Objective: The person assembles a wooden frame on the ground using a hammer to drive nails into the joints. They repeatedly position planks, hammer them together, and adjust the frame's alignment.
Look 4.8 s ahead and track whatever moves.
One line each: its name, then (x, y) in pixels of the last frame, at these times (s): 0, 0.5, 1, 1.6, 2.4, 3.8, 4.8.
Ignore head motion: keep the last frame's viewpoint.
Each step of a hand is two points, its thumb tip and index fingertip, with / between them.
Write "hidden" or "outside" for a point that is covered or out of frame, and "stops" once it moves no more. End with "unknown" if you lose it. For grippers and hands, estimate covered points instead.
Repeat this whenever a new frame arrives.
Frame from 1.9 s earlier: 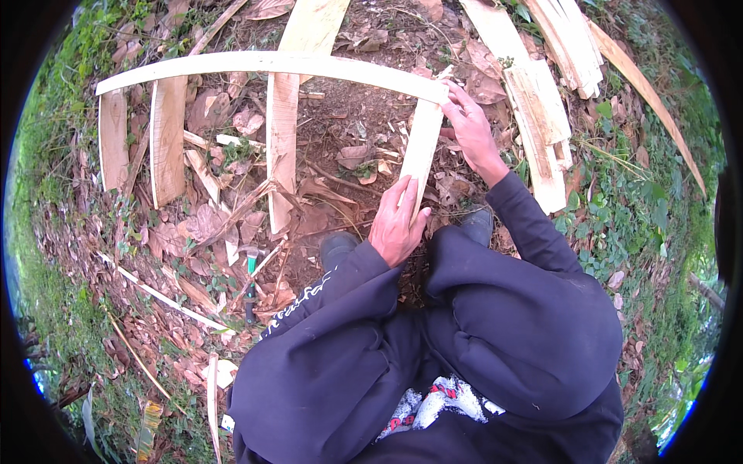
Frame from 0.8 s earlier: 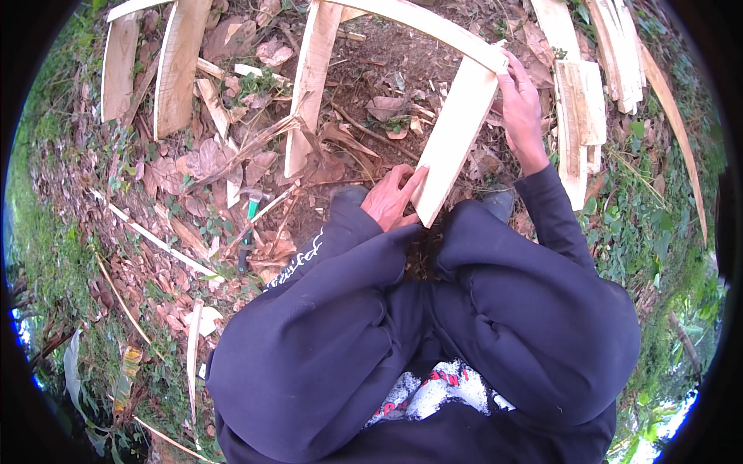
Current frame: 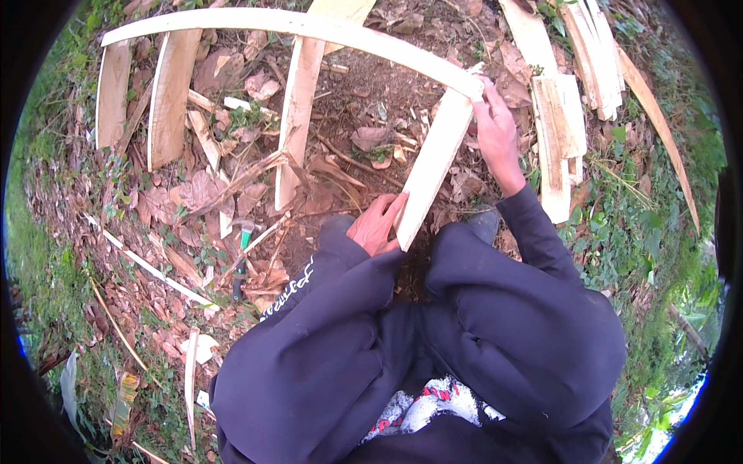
wooden frame (rail with three boards): (250, 19) (248, 18) (252, 18) (254, 17) (252, 20) (255, 19) (279, 18)
left hand: (404, 236)/(404, 191) (404, 235)/(404, 191) (403, 235)/(405, 191) (402, 236)/(404, 192) (325, 193)/(315, 167) (381, 211)/(376, 191) (430, 81)/(432, 78)
right hand: (478, 96)/(480, 78) (481, 93)/(478, 80) (480, 93)/(476, 81) (478, 92)/(472, 80) (478, 91)/(472, 80) (477, 95)/(469, 83) (472, 101)/(463, 83)

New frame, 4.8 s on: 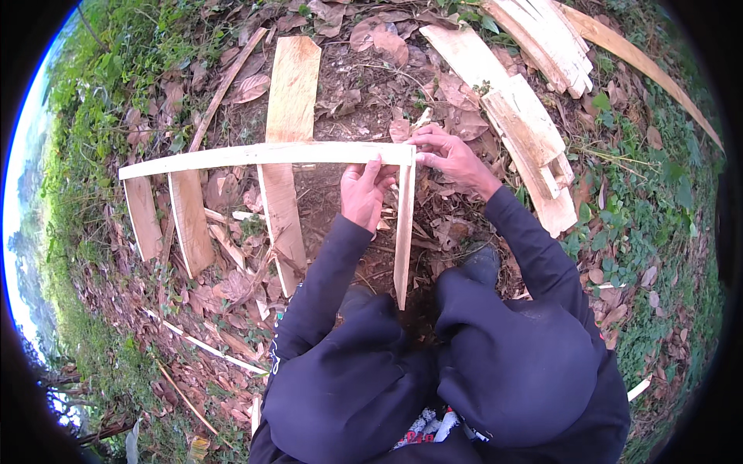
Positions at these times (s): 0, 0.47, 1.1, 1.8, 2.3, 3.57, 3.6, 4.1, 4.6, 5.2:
wooden frame (rail with three boards): (236, 157) (238, 153) (201, 172) (210, 169) (214, 169) (216, 170) (217, 171) (191, 174) (97, 187) (43, 239)
short wide wooden board: (405, 226) (403, 223) (387, 252) (390, 252) (389, 255) (393, 250) (393, 250) (396, 247) (411, 216) (468, 209)
left hand: (374, 158)/(378, 152) (366, 161)/(372, 155) (337, 165)/(347, 155) (351, 164)/(359, 154) (349, 168)/(353, 156) (355, 171)/(373, 161) (350, 170)/(369, 161) (301, 180)/(287, 145) (129, 130)/(114, 109) unknown
right hand: (417, 159)/(406, 144) (412, 163)/(401, 149) (395, 161)/(383, 146) (407, 161)/(391, 150) (407, 162)/(389, 151) (405, 160)/(386, 150) (405, 159)/(387, 149) (411, 159)/(396, 142) (494, 130)/(473, 97) (565, 146)/(555, 140)

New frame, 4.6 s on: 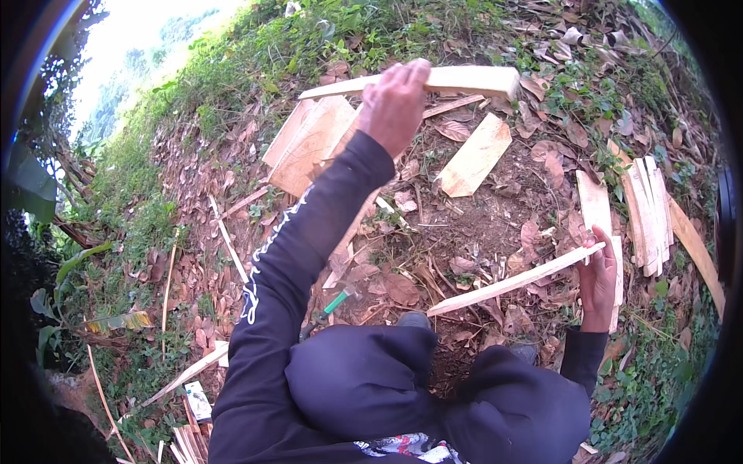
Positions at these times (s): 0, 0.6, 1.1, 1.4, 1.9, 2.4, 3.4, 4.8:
wooden frame (rail with three boards): (366, 85) (282, 55) (328, 81) (389, 118) (423, 158) (438, 161) (408, 171) (420, 164)
short wide wooden board: (520, 280) (551, 299) (533, 286) (537, 288) (499, 324) (482, 316) (538, 321) (531, 312)
dry brown leaf stalk: hidden (249, 255) hidden hidden hidden hidden hidden (303, 283)
left hand: (425, 85)/(425, 63) outside (344, 54)/(345, 38) (439, 171)/(450, 152) (472, 235)/(470, 199) (490, 237)/(479, 195) (439, 214)/(431, 195) (281, 317)/(283, 321)
right hand: (597, 251)/(595, 229) (628, 286)/(624, 281) (599, 290)/(599, 283) (594, 298)/(592, 291) (575, 292)/(570, 286) (553, 272)/(545, 257) (597, 290)/(592, 286) (515, 277)/(522, 262)

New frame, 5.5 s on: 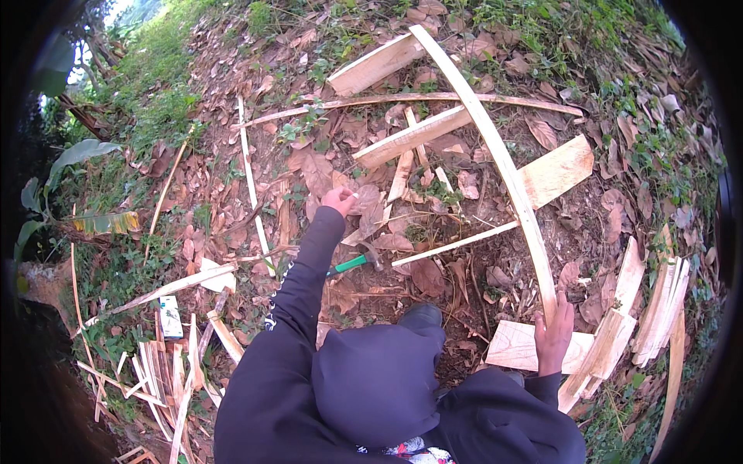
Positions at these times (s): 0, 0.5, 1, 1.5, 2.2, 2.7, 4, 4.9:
wooden frame (rail with three boards): (496, 151) (504, 150) (492, 147) (499, 151) (514, 141) (530, 130) (462, 158) (416, 160)
left hand: (356, 197)/(351, 197) (390, 264)/(387, 273) (459, 130)/(460, 141) (491, 127)/(490, 129) (393, 154)/(378, 143) (383, 135)/(374, 131) (468, 180)/(462, 187) (411, 178)/(416, 190)
right hand: (540, 314)/(562, 295) (543, 296)/(566, 278) (544, 295)/(557, 282) (541, 298)/(562, 279) (567, 294)/(581, 271) (594, 283)/(601, 267) (460, 316)/(462, 300) (566, 281)/(590, 256)

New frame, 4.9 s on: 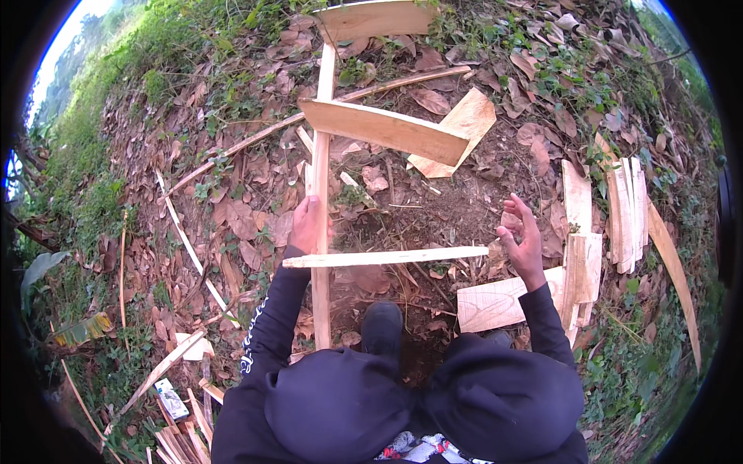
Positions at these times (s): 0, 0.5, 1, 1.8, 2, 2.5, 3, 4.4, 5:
wooden frame (rail with three boards): (320, 174) (284, 149) (394, 180) (389, 178) (385, 185) stops
left hand: (314, 193)/(325, 202) (276, 181)/(290, 192) (375, 193)/(375, 206) (366, 289)/(360, 293) (377, 294)/(369, 296) (378, 291)/(371, 295) (362, 290)/(355, 296) (388, 330)/(380, 333) (394, 315)/(389, 321)
right hand: (500, 228)/(516, 194) (534, 224)/(539, 187) (500, 260)/(505, 246) (504, 239)/(508, 231) (490, 268)/(499, 265) (431, 320)/(431, 305) (479, 288)/(482, 276) (512, 309)/(517, 329) (471, 344)/(470, 362)

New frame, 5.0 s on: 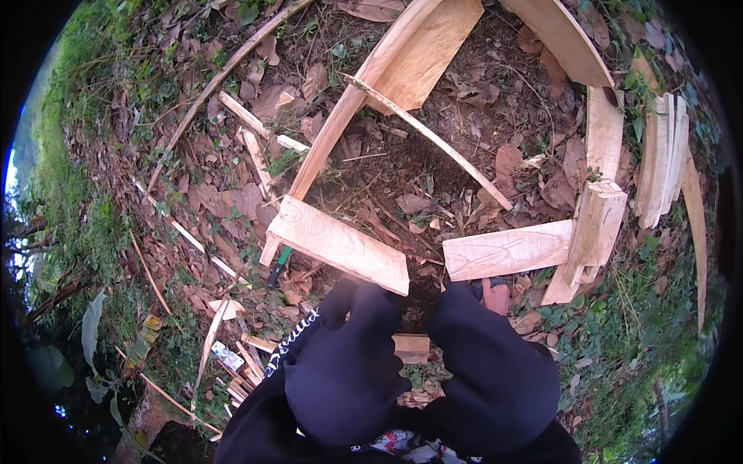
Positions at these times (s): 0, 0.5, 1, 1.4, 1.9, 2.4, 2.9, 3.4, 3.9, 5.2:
long narrow wooden stick: (149, 274) (149, 274) (149, 274) (149, 274) (149, 274) (149, 274) (149, 274) (149, 274) (149, 274) (67, 257)
left hand: (383, 257)/(381, 261) (334, 357)/(334, 356) (335, 420)/(334, 416) (312, 426)/(322, 418) (358, 436)/(366, 434) (296, 420)/(299, 418) (258, 394)/(264, 395) (177, 318)/(181, 317) (168, 282)/(169, 284) (66, 285)/(68, 285)
right hand: (470, 271)/(472, 287) (559, 420)/(557, 421) (511, 452)/(506, 449) (526, 431)/(525, 428) (527, 438)/(526, 434) (297, 420)/(311, 412) (220, 405)/(235, 402) (143, 322)/(152, 324) (155, 346)/(165, 351) (223, 422)/(227, 420)

